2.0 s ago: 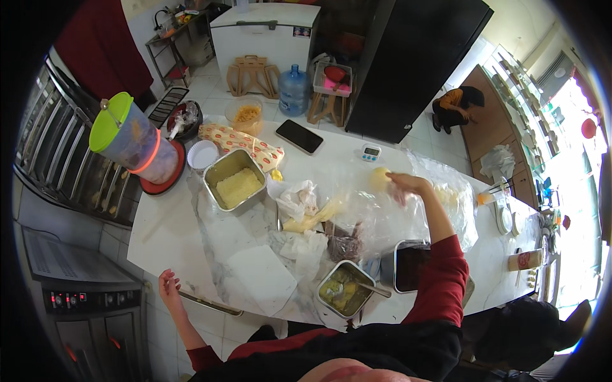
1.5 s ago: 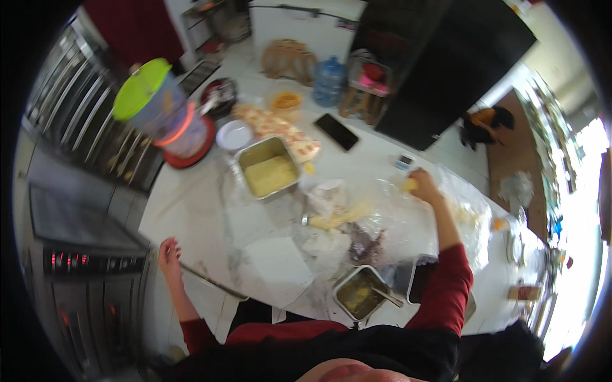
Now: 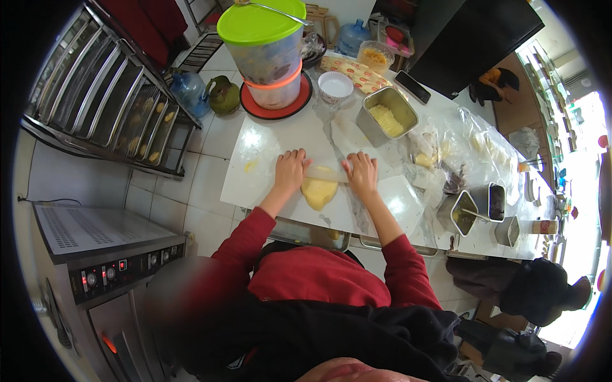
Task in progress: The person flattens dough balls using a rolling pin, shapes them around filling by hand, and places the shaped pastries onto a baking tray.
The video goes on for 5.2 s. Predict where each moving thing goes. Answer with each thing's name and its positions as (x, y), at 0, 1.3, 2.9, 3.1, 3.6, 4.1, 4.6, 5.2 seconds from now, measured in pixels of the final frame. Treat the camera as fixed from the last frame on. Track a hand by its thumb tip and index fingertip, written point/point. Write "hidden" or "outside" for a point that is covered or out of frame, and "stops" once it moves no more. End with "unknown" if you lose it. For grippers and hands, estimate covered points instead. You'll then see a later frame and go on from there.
white rolling pin: (325, 174) (278, 145) (278, 160) stops
left hand: (310, 159)/(303, 153) (260, 172)/(253, 160) (318, 198)/(316, 190) (318, 195)/(315, 189) (320, 192)/(319, 190) (320, 190)/(319, 187) (314, 193)/(312, 190) (311, 193)/(310, 188)
right hand: (341, 163)/(350, 158) (320, 185)/(321, 178) (333, 191)/(329, 184) (333, 191)/(329, 183) (329, 191)/(326, 186) (334, 188)/(331, 183) (328, 189)/(326, 184) (324, 192)/(323, 185)

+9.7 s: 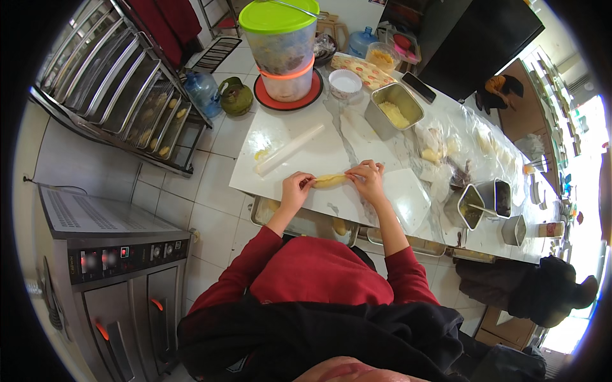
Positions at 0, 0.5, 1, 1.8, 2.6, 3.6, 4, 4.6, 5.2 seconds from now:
left hand: (314, 181)/(314, 177) (319, 180)/(318, 178) (315, 185)/(315, 179) (310, 181)/(309, 178) (324, 183)/(323, 171) (322, 189)/(322, 174) (318, 189)/(319, 174) (328, 188)/(330, 172) (324, 195)/(326, 171)
right hand: (347, 179)/(346, 172) (327, 183)/(328, 177) (326, 187)/(327, 179) (340, 179)/(341, 173) (340, 182)/(339, 168) (351, 184)/(351, 179) (351, 187)/(350, 180) (348, 187)/(349, 183) (339, 191)/(338, 173)

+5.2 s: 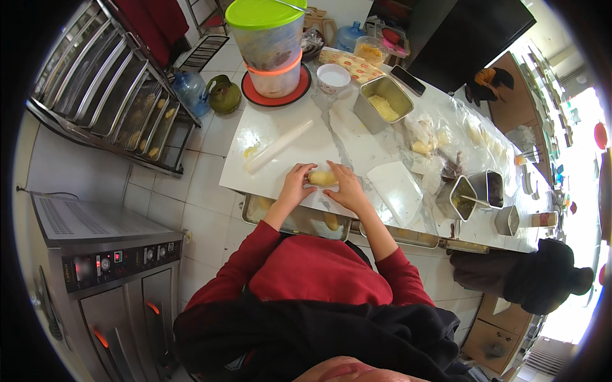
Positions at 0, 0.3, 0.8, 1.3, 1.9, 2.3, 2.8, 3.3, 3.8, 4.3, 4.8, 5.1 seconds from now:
yellow dough piece: (322, 178) (319, 179) (327, 177) (309, 242) (295, 234) (296, 236) (299, 229) (294, 233) stops
metal baking tray: (302, 219) (302, 219) (306, 217) (299, 225) (299, 232) (302, 232) (303, 231) (303, 230) (304, 229) (302, 233) (297, 236) (297, 234)
yellow dough piece: (265, 203) (265, 203) (265, 203) (265, 203) (265, 203) (265, 203) (265, 203) (257, 246) stops
yellow dough piece: (331, 221) (331, 221) (331, 221) (331, 221) (331, 221) (331, 221) (331, 221) (331, 221) (331, 221) (331, 221) (325, 266) (321, 263)
left hand: (316, 190)/(316, 166) (271, 192)/(270, 183) (277, 221)/(285, 222) (269, 254)/(277, 252) (267, 269)/(277, 266) (270, 269)/(278, 267) (271, 268)/(280, 266) (271, 268)/(281, 265) (273, 268)/(284, 265) (272, 269)/(282, 266) (271, 269)/(278, 265) (270, 262)/(278, 257)
right hand: (330, 185)/(329, 168) (326, 186)/(318, 171) (338, 182)/(330, 171) (314, 245)/(308, 235) (294, 242)/(300, 225) (298, 244)/(306, 227) (296, 235)/(301, 223) (259, 253)/(264, 230) (257, 257)/(257, 241) (307, 259)/(312, 239) (327, 272)/(329, 258) (321, 271)/(330, 251)

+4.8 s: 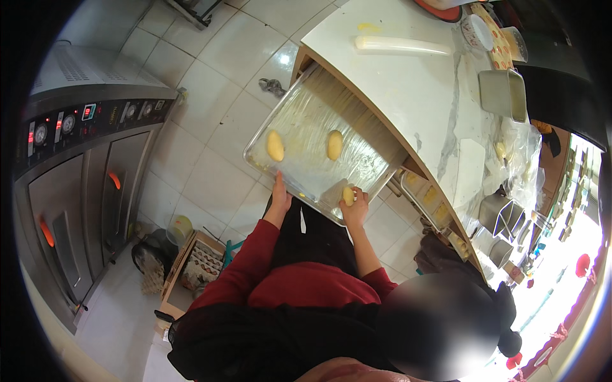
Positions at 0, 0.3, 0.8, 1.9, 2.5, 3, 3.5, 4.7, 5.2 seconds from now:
white rolling pin: (404, 46) (404, 46) (404, 46) (404, 46) (374, 4) (368, 25) (437, 116) (415, 116) (421, 42)
metal baking tray: (321, 143) (322, 141) (331, 122) hidden hidden (375, 131) stops
yellow dough piece: (348, 196) (348, 192) (399, 156) hidden hidden hidden hidden hidden hidden
yellow dough piece: hidden hidden hidden (518, 165) (560, 187) (464, 107) (436, 94) stops
left hand: (279, 170)/(287, 167) (283, 161)/(291, 158) (311, 111)/(312, 113) (350, 44)/(338, 19) (343, 37)/(332, 17) (354, 33)/(364, 24) (418, 107)/(437, 99) (371, 101)/(387, 91) (380, 48)/(385, 33)
right hand: (343, 201)/(352, 188) (339, 198)/(359, 181) (409, 217)/(422, 204) (517, 170)/(523, 157) (561, 195)/(565, 190) (462, 126)/(469, 97) (429, 128)/(453, 109) (436, 128)/(446, 113) (427, 87)/(434, 77)

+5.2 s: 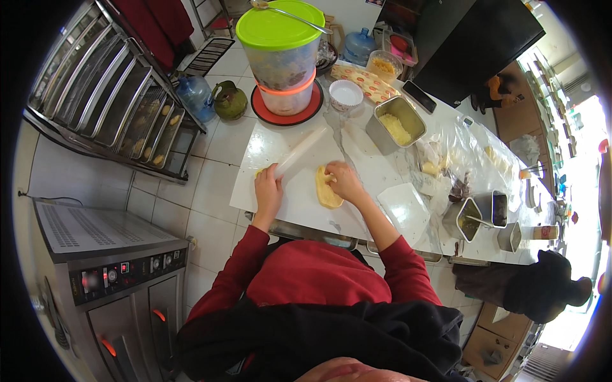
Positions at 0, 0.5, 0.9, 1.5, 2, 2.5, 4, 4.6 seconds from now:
yellow dough piece: (328, 187) (343, 188) (346, 175) (333, 182) (336, 182) (339, 180) (334, 183) (330, 182)
left hand: (280, 176)/(276, 164) (286, 173)/(284, 160) (288, 177)/(286, 161) (329, 194)/(326, 174) (331, 192)/(329, 178) (332, 184)/(331, 181) (325, 185)/(325, 179) (321, 185)/(320, 181)
right hand: (329, 177)/(329, 166) (354, 182)/(357, 174) (328, 200)/(332, 179) (348, 185)/(340, 170) (346, 182)/(342, 176) (344, 181)/(341, 176) (337, 184)/(335, 180) (334, 183)/(333, 181)

